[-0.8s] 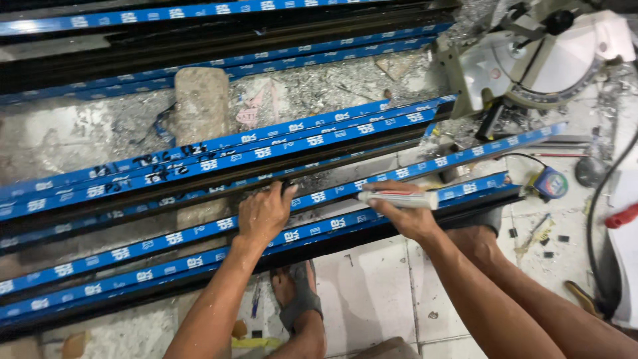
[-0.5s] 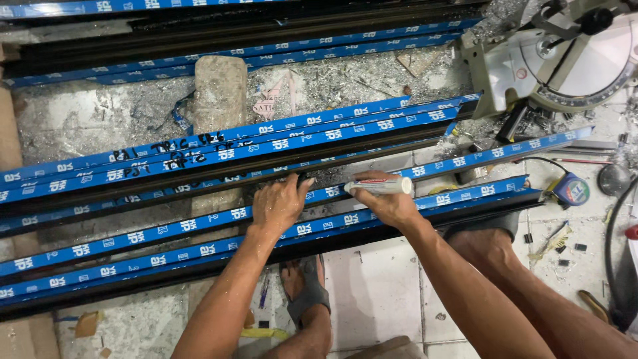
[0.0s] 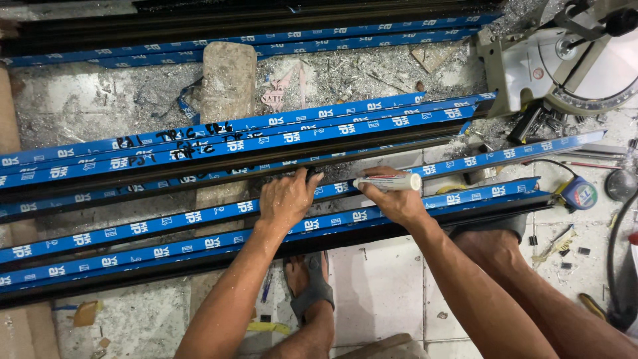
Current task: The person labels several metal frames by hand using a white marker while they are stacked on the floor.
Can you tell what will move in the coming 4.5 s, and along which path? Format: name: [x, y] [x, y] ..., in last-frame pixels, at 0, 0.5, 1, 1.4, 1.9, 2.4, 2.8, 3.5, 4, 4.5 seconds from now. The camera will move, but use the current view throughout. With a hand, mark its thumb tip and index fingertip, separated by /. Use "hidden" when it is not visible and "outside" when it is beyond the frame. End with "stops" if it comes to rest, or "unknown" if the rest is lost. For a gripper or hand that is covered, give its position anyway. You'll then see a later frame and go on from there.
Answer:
white marker pen: [389, 182] [388, 185] [390, 185] [393, 185] [404, 183] [405, 182] [429, 178] [424, 178] [432, 180] [432, 178]
right hand: [359, 188]/[361, 176] [360, 189]/[361, 178] [360, 186]/[361, 181] [367, 185]/[366, 178] [376, 183]/[376, 176] [377, 183]/[378, 179] [398, 177]/[397, 171] [394, 180]/[395, 172] [398, 176]/[399, 170] [400, 180]/[397, 172]

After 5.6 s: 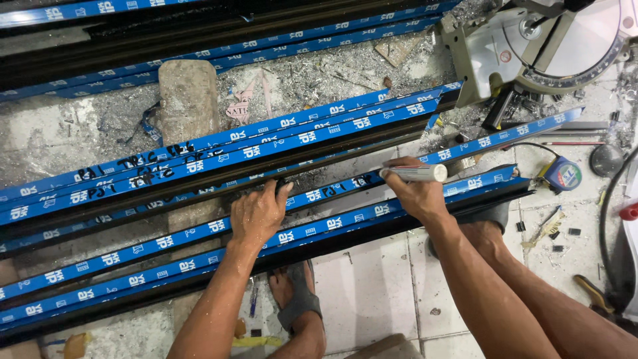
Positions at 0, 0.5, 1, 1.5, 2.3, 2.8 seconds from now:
white marker pen: [415, 174] [419, 172] [453, 177] [396, 179] [321, 185] [323, 198]
long metal frame with blue film: [296, 201] [294, 202] [278, 213] [93, 241] [138, 177] [138, 177]
small black marker cap: [281, 184] [281, 186] [260, 196] [161, 213] outside outside
left hand: [285, 183]/[274, 196] [285, 183]/[273, 196] [266, 199]/[253, 200] [35, 223]/[38, 225] outside outside
right hand: [380, 172]/[380, 163] [387, 174]/[386, 164] [426, 167]/[430, 139] [379, 174]/[381, 147] [322, 174]/[313, 163] [309, 201]/[313, 174]

